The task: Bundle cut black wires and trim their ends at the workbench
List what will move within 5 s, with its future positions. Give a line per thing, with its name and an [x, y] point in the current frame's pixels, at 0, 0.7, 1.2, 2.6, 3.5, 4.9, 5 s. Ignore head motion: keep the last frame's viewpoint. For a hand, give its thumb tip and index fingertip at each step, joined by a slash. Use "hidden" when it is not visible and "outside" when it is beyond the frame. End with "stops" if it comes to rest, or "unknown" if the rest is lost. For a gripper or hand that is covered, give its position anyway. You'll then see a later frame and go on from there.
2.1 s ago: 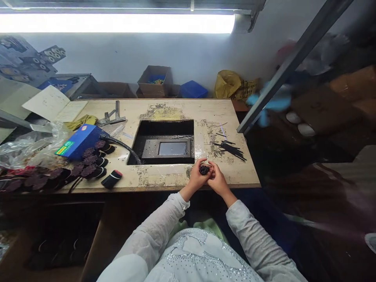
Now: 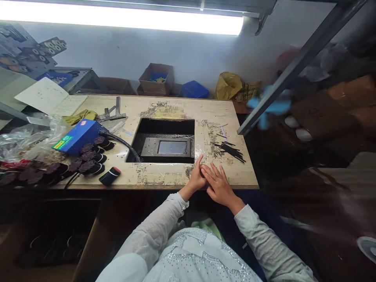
bundle of cut black wires: hidden [204, 171] [203, 171] [202, 188] [220, 170] hidden hidden
left hand: [212, 176]/[203, 155] [209, 175]/[212, 165] [208, 167]/[206, 166] [212, 193]/[210, 176] [230, 172]/[223, 159] [232, 176]/[227, 158] [232, 175]/[227, 158]
right hand: [211, 186]/[201, 169] [214, 179]/[215, 164] [203, 180]/[204, 167] [200, 205]/[202, 207] [220, 179]/[227, 166] [228, 185]/[220, 168] [228, 186]/[220, 168]

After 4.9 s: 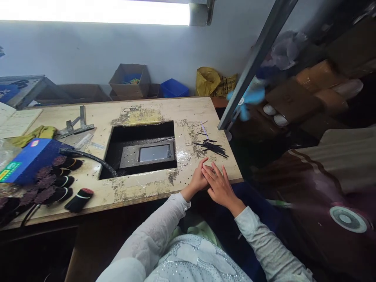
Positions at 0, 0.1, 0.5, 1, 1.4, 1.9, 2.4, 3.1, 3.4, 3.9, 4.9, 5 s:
bundle of cut black wires: hidden hidden [206, 172] [206, 172] [205, 172] [192, 181] [190, 183] [189, 186] [180, 186] [178, 187] [153, 218] [147, 225]
left hand: [215, 176]/[209, 158] [215, 175]/[209, 159] [213, 178]/[210, 161] [213, 177]/[210, 163] [215, 176]/[208, 167] [202, 184]/[196, 174] [202, 187]/[193, 177] [199, 192]/[200, 180] [189, 186]/[192, 175] [188, 187]/[188, 184] [169, 220]/[171, 214] [163, 226]/[165, 220]
right hand: [213, 186]/[202, 170] [212, 187]/[202, 170] [215, 183]/[205, 167] [214, 183]/[204, 167] [219, 180]/[218, 170] [187, 200]/[184, 188] [183, 203]/[182, 190] [182, 204]/[184, 194] [187, 196]/[186, 187] [182, 199]/[181, 200] [161, 214]/[145, 206] [153, 221]/[133, 218]

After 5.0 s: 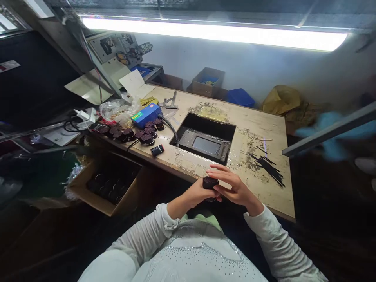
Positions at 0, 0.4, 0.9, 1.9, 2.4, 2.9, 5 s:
bundle of cut black wires: [210, 186] [174, 190] [130, 186] [56, 208] [53, 205] [51, 201] [120, 187]
left hand: [221, 196]/[220, 193] [185, 194]/[187, 190] [140, 191]/[145, 192] [64, 200]/[72, 200] unknown
right hand: [216, 187]/[208, 175] [177, 185]/[166, 180] [130, 187]/[124, 173] [110, 117]/[112, 118] [120, 118]/[122, 119] [120, 114]/[121, 115] [85, 214]/[79, 189]

